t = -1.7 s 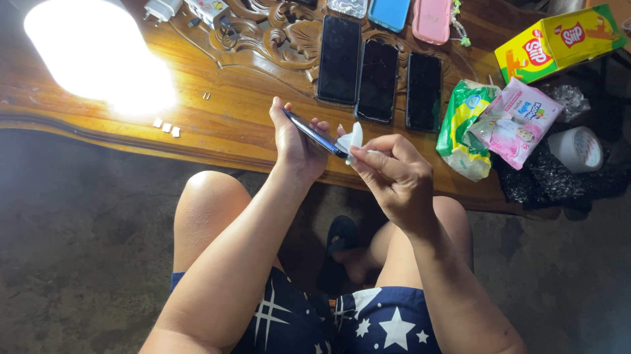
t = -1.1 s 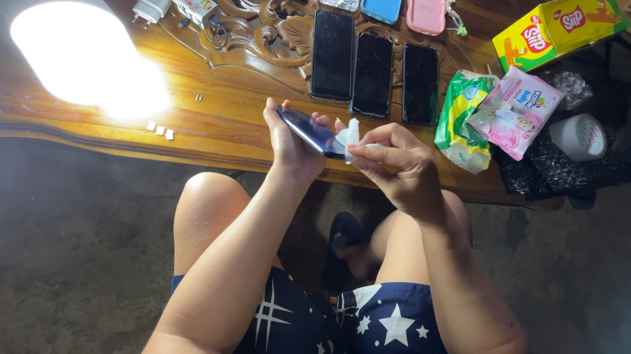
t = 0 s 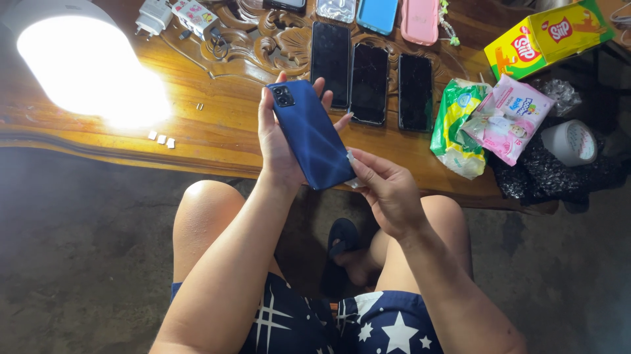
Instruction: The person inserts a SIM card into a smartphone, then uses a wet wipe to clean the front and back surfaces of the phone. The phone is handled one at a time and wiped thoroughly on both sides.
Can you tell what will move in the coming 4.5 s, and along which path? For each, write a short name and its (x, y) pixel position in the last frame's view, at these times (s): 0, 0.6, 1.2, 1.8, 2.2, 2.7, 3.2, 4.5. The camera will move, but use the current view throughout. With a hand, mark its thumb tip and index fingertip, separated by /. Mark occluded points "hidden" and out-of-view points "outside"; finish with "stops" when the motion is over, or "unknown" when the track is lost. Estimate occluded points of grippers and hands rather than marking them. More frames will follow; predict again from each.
blue smartphone: (311, 135) (314, 135) (319, 141) (331, 149) (330, 149) (335, 154) stops
white wet wipe: (352, 169) (351, 153) (352, 164) (355, 138) (352, 138) (363, 128) (365, 147) (352, 156)
left hand: (262, 92)/(286, 75) (273, 91)/(297, 68) (279, 94)/(305, 74) (293, 98)/(324, 79) (291, 96)/(325, 77) (301, 101)/(337, 84) stops
right hand: (360, 165)/(347, 153) (360, 164)/(350, 146) (360, 175)/(353, 152) (364, 150)/(355, 131) (358, 152)/(354, 128) (356, 153)/(352, 137) (356, 172)/(345, 157) (341, 196)/(344, 186)

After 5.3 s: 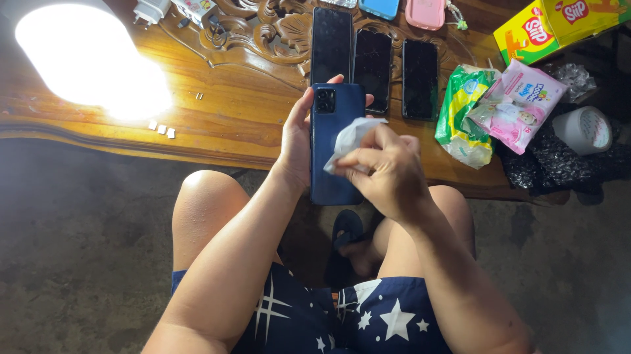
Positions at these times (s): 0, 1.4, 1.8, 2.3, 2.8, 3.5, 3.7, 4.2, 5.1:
blue smartphone: (338, 144) (339, 145) (341, 149) (346, 157) (348, 160) (349, 164) stops
white wet wipe: (352, 141) (343, 154) (364, 122) (386, 97) (377, 97) (374, 95) (366, 102) (374, 99) (394, 97)
left hand: (307, 88)/(342, 75) (307, 88)/(344, 76) (316, 89)/(351, 78) (330, 98)/(365, 92) (333, 102)/(367, 121) (336, 106)/(370, 118) (338, 109)/(371, 120) (340, 114)/(373, 121) (340, 109)/(374, 112)
right hand: (336, 177)/(337, 167) (338, 192)/(335, 182) (341, 157)/(345, 146) (352, 122)/(356, 111) (353, 126)/(353, 115) (350, 126)/(345, 113) (345, 133)/(342, 122) (347, 127)/(345, 116) (367, 119)/(368, 111)

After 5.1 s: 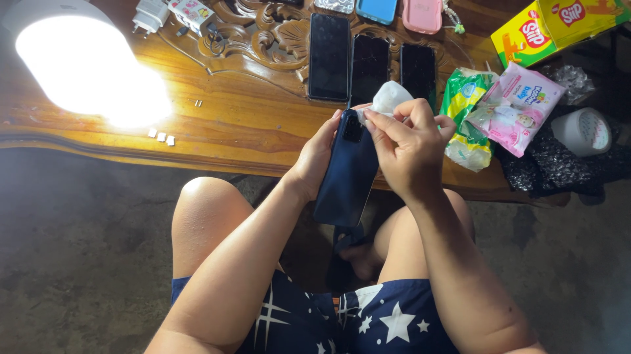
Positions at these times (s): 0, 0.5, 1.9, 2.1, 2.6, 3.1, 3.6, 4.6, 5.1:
blue smartphone: (348, 168) (350, 168) (339, 159) (339, 157) (332, 152) (326, 142) (321, 137) (328, 140) (323, 138)
white wet wipe: (388, 98) (377, 97) (385, 107) (380, 118) (370, 124) (360, 149) (356, 159) (332, 164) (340, 162)
left hand: (336, 112)/(370, 114) (337, 111)/(370, 108) (311, 98)/(354, 93) (312, 95)/(352, 90) (298, 89)/(341, 85) (284, 85)/(324, 74) (277, 83)/(316, 72) (286, 85)/(323, 76) (281, 86)/(314, 76)
right hand: (362, 121)/(363, 113) (360, 126)/(359, 115) (369, 139)/(368, 123) (364, 147)/(363, 134) (360, 152)/(357, 141) (350, 183)/(345, 175) (352, 191)/(345, 182) (338, 205)/(323, 196) (334, 203)/(325, 195)

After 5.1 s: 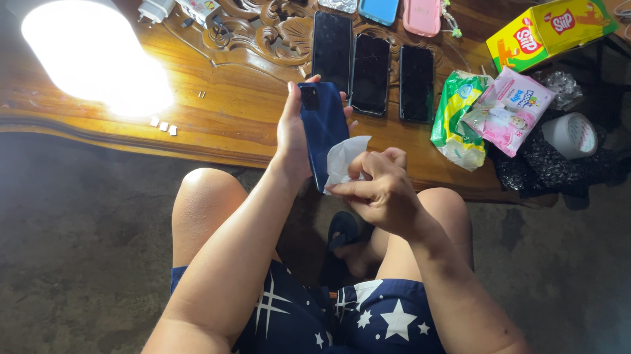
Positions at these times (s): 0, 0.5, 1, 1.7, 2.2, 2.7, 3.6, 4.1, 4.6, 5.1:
blue smartphone: (326, 137) (329, 139) (339, 147) (342, 149) (333, 143) (324, 135) (316, 130) (316, 131) (344, 110) (335, 130)
white wet wipe: (344, 160) (339, 152) (343, 158) (352, 148) (357, 147) (362, 153) (361, 155) (356, 161) (347, 184) (383, 182)
left hand: (288, 84)/(320, 76) (301, 88)/(320, 81) (316, 94)/(337, 87) (311, 91)/(343, 85) (299, 85)/(332, 77) (287, 80)/(317, 72) (273, 79)/(302, 70) (273, 81)/(302, 73) (274, 78)/(301, 60) (292, 88)/(347, 81)
right hand: (337, 201)/(329, 193) (333, 181)/(331, 172) (337, 197)/(331, 191) (341, 186)/(333, 170) (347, 182)/(338, 168) (346, 182)/(338, 166) (343, 188)/(335, 170) (342, 185)/(340, 157) (372, 160)/(361, 173) (387, 169)/(378, 167)

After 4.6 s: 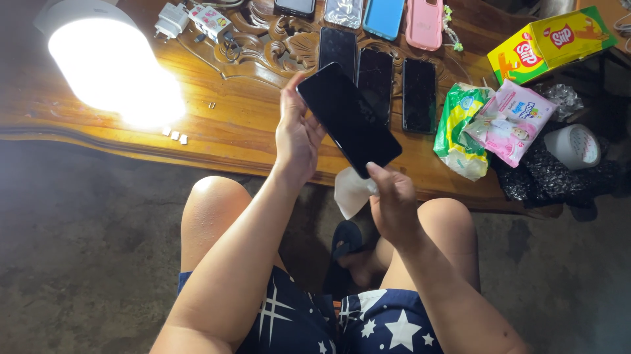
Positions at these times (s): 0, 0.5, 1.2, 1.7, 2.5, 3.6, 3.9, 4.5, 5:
blue smartphone: (349, 120) (340, 139) (354, 162) (348, 158) (357, 162) (360, 166) (361, 166) (357, 162) (356, 162)
white wet wipe: (352, 192) (388, 190) (411, 118) (397, 112) (372, 98) (365, 98) (371, 97) (383, 99) (383, 99)
left hand: (282, 89)/(308, 72) (300, 99)/(353, 92) (326, 119)/(376, 132) (312, 121)/(365, 130) (330, 121)/(370, 131) (339, 126)/(375, 138) (340, 126)/(373, 139) (334, 121)/(372, 137) (331, 122)/(367, 135)
right hand: (376, 168)/(366, 181) (391, 177)/(382, 175) (419, 120)/(416, 104) (406, 112)/(402, 98) (358, 123)/(353, 115) (353, 128)/(347, 119) (355, 127)/(349, 118) (363, 123)/(360, 116) (365, 126)/(358, 117)

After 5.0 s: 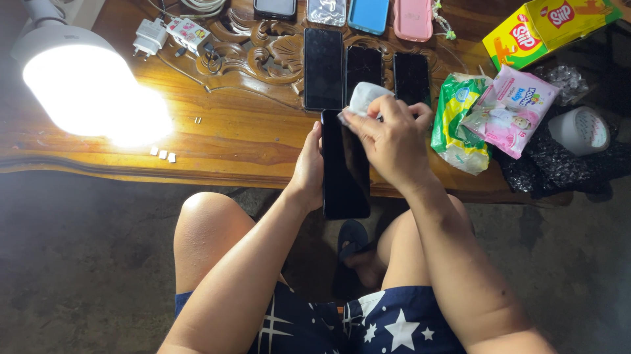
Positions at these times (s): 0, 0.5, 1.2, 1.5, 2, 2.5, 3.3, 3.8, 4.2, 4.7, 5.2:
blue smartphone: (345, 164) (344, 164) (337, 157) (335, 154) (331, 151) (323, 143) (313, 138) (314, 138) (321, 143) (329, 145) (335, 151)
white wet wipe: (365, 98) (372, 102) (362, 121) (355, 133) (354, 138) (353, 155) (329, 159) (329, 157) (330, 146) (315, 164) (321, 152)
left hand: (316, 126)/(355, 135) (315, 122)/(353, 123) (310, 117)/(345, 119) (306, 114)/(344, 120) (301, 109)/(345, 115) (288, 106)/(341, 114) (272, 105)/(328, 109) (274, 106)/(330, 109) (285, 107)/(340, 113) (291, 106)/(343, 119) (300, 111)/(349, 129)
right hand: (350, 127)/(341, 120) (361, 131)/(353, 123) (359, 155)/(350, 147) (360, 166)/(348, 159) (358, 177)/(345, 167) (359, 193)/(343, 184) (336, 195)/(324, 188) (332, 193)/(320, 186) (332, 187)/(321, 182) (328, 197)/(311, 194) (328, 188)/(317, 181)

